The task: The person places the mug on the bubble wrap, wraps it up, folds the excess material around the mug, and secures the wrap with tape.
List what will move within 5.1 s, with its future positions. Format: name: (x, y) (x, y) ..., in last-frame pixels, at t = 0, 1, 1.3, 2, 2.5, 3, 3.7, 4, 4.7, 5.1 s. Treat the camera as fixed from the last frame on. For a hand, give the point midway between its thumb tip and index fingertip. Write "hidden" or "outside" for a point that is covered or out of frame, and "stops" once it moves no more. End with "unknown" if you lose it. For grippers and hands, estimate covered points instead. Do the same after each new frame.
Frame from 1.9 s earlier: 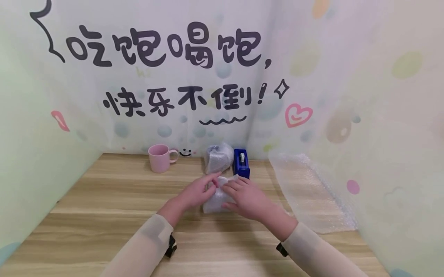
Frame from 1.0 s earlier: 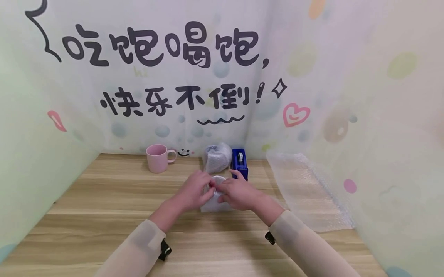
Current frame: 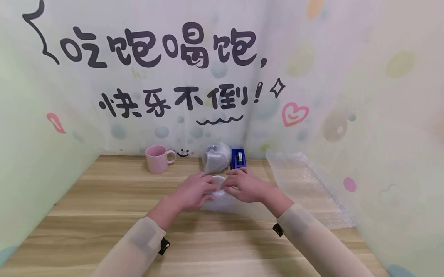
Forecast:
right hand: (223, 189) (218, 195) (217, 203) (219, 203) (220, 192) (219, 188) (216, 189) (215, 194) stops

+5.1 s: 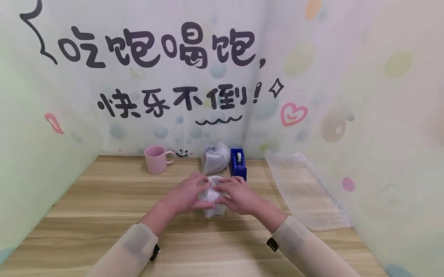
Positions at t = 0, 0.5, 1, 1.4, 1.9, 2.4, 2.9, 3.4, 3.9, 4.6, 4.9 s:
right hand: (214, 195) (214, 196) (215, 196) (215, 195) (238, 164) (241, 165) (238, 163) (238, 163) (240, 165) (244, 171) (246, 173)

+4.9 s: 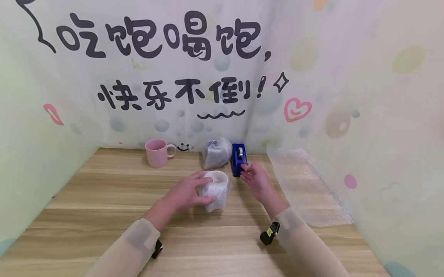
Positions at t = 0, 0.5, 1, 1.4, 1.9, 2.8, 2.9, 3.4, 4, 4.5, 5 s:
strip of clear tape: hidden (243, 172) (242, 184) (242, 185) (241, 176) (241, 176) (241, 176) (240, 179) (240, 170) (222, 163) (216, 164)
right hand: (248, 169) (244, 175) (240, 195) (242, 197) (242, 175) (239, 170) (239, 171) (238, 174) (239, 165) (222, 162) (214, 158)

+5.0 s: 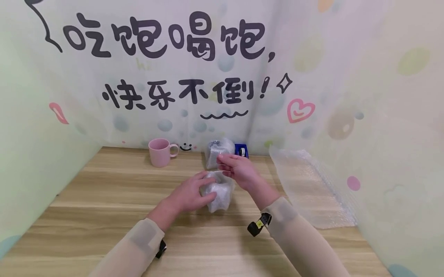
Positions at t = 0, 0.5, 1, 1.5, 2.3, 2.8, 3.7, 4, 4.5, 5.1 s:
right hand: (217, 158) (214, 158) (216, 158) (218, 158) (222, 169) (220, 159) (216, 160) (216, 162) (215, 167) (217, 164)

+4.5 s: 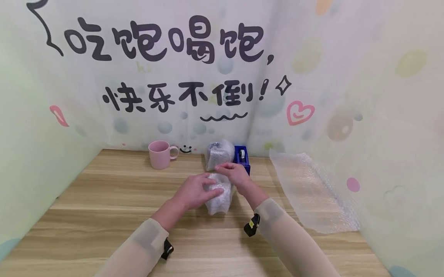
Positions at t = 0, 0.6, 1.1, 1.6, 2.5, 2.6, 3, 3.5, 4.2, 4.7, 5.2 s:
white mug in bubble wrap: (219, 194) (219, 194) (219, 194) (220, 194) (218, 194) (217, 194) (217, 194) (215, 194) (203, 187) (190, 169) (192, 159)
left hand: (219, 186) (219, 186) (219, 186) (219, 186) (213, 185) (212, 184) (209, 172) (207, 178) (191, 182) (179, 170) (188, 164)
right hand: (215, 169) (217, 166) (214, 174) (218, 175) (217, 189) (217, 189) (223, 191) (223, 201) (218, 187) (202, 171) (199, 167)

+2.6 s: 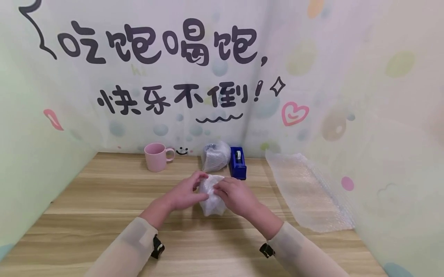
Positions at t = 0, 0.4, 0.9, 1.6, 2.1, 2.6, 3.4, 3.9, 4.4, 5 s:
white mug in bubble wrap: (213, 195) (212, 195) (210, 195) (198, 189) (186, 171) (188, 161) (190, 158) stops
left hand: (208, 185) (205, 173) (203, 179) (187, 183) (175, 172) (184, 166) (185, 163) (185, 172) (176, 187) (172, 190)
right hand: (213, 190) (219, 192) (219, 202) (214, 188) (198, 173) (195, 169) (201, 169) (249, 165) (286, 194) (287, 197)

